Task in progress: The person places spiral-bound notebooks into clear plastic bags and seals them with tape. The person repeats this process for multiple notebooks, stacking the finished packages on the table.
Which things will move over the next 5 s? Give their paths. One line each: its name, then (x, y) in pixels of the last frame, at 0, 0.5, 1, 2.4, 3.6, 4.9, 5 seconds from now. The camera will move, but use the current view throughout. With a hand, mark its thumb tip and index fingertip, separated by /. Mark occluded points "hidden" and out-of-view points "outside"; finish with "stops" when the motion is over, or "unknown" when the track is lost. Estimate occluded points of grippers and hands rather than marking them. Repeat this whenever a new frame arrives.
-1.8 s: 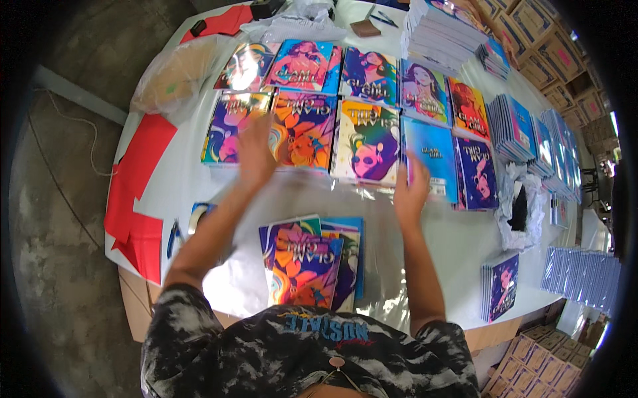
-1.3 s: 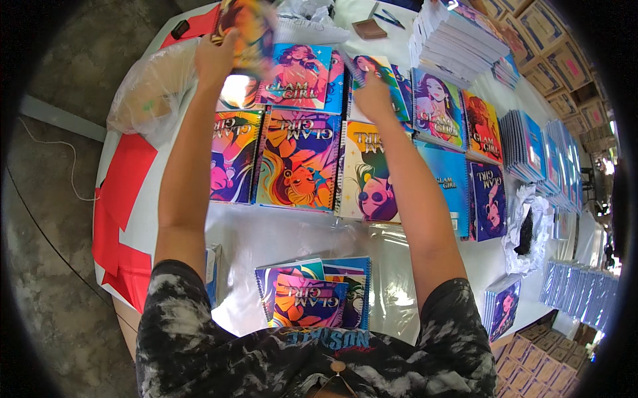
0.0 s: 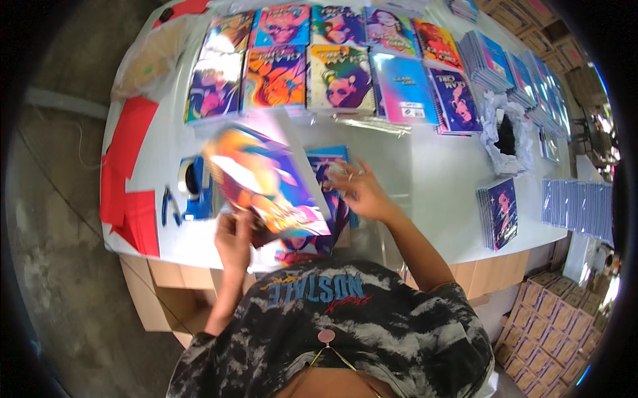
stack of spiral notebooks: (314, 209) (314, 209) (314, 209) (312, 198) (325, 216) (309, 189) (310, 188)
notebook with orange-haired girl cover: (267, 179) (306, 200) hidden hidden hidden hidden hidden
notebook with lilac girl cover: (391, 30) (397, 33) (305, 175) hidden hidden hidden hidden
left hand: (242, 218)/(237, 215) (279, 226)/(254, 208) (290, 197)/(278, 164) (302, 222)/(267, 179) (303, 242)/(281, 193) (286, 193)/(275, 203) (265, 183)/(255, 192)
right hand: (349, 189)/(330, 183) (377, 49)/(372, 32) (383, 101)/(372, 97) (336, 194)/(333, 185) (358, 261)/(373, 186) (330, 195)/(340, 205) (357, 192)/(364, 199)

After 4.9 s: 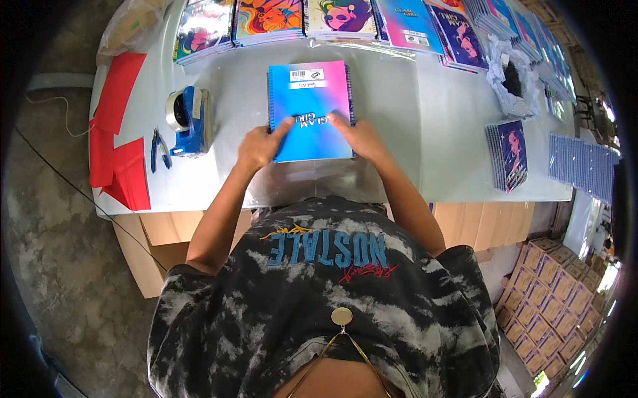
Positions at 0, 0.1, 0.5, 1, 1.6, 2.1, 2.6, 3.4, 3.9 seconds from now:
clear plastic wrapping sheet: (314, 129) (314, 129) (328, 129) (331, 138) (335, 143) (343, 170) (328, 114) (323, 101) (329, 108)
left hand: (285, 120)/(272, 136) (261, 112)/(250, 126) (241, 113)/(222, 109) (222, 115)/(221, 114) (224, 105)/(221, 109) (250, 125)/(245, 135) (313, 122)/(313, 117) (333, 18)/(321, 14) (287, 95)/(272, 72)
right hand: (333, 119)/(343, 134) (363, 117)/(370, 128) (400, 127)/(404, 124) (411, 121)/(421, 119) (413, 125)/(415, 124) (392, 113)/(390, 117) (326, 114)/(329, 122) (297, 122)/(304, 124) (297, 119)/(305, 119)

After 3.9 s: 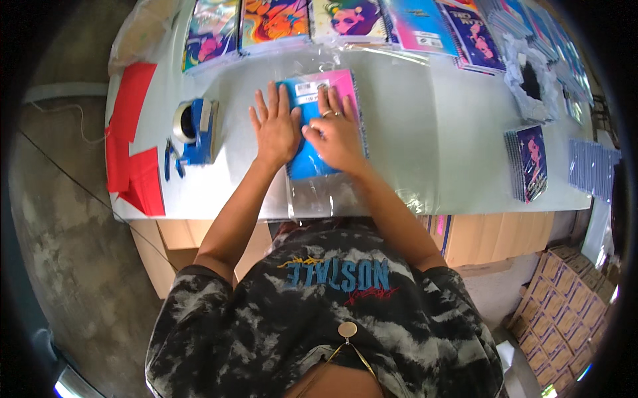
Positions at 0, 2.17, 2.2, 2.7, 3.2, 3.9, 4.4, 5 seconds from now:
stack of spiral notebooks: (321, 124) (319, 122) (319, 122) (297, 111) (296, 109) (303, 107) (303, 100) (304, 98)
clear plastic wrapping sheet: (321, 131) (320, 127) (320, 126) (296, 116) stops
left hand: (296, 105)/(280, 81) (276, 112)/(263, 103) (283, 112)/(267, 101) (269, 118)/(241, 90) (318, 128)/(298, 94) (267, 51)/(265, 31) (191, 155)/(178, 149) (191, 182)/(199, 175)
right hand: (307, 129)/(315, 129) (329, 105)/(369, 59) (330, 106)/(368, 64) (325, 86)/(329, 71) (327, 89)/(344, 57) (309, 123)/(292, 107) (317, 111)/(312, 117) (322, 106)/(318, 113)

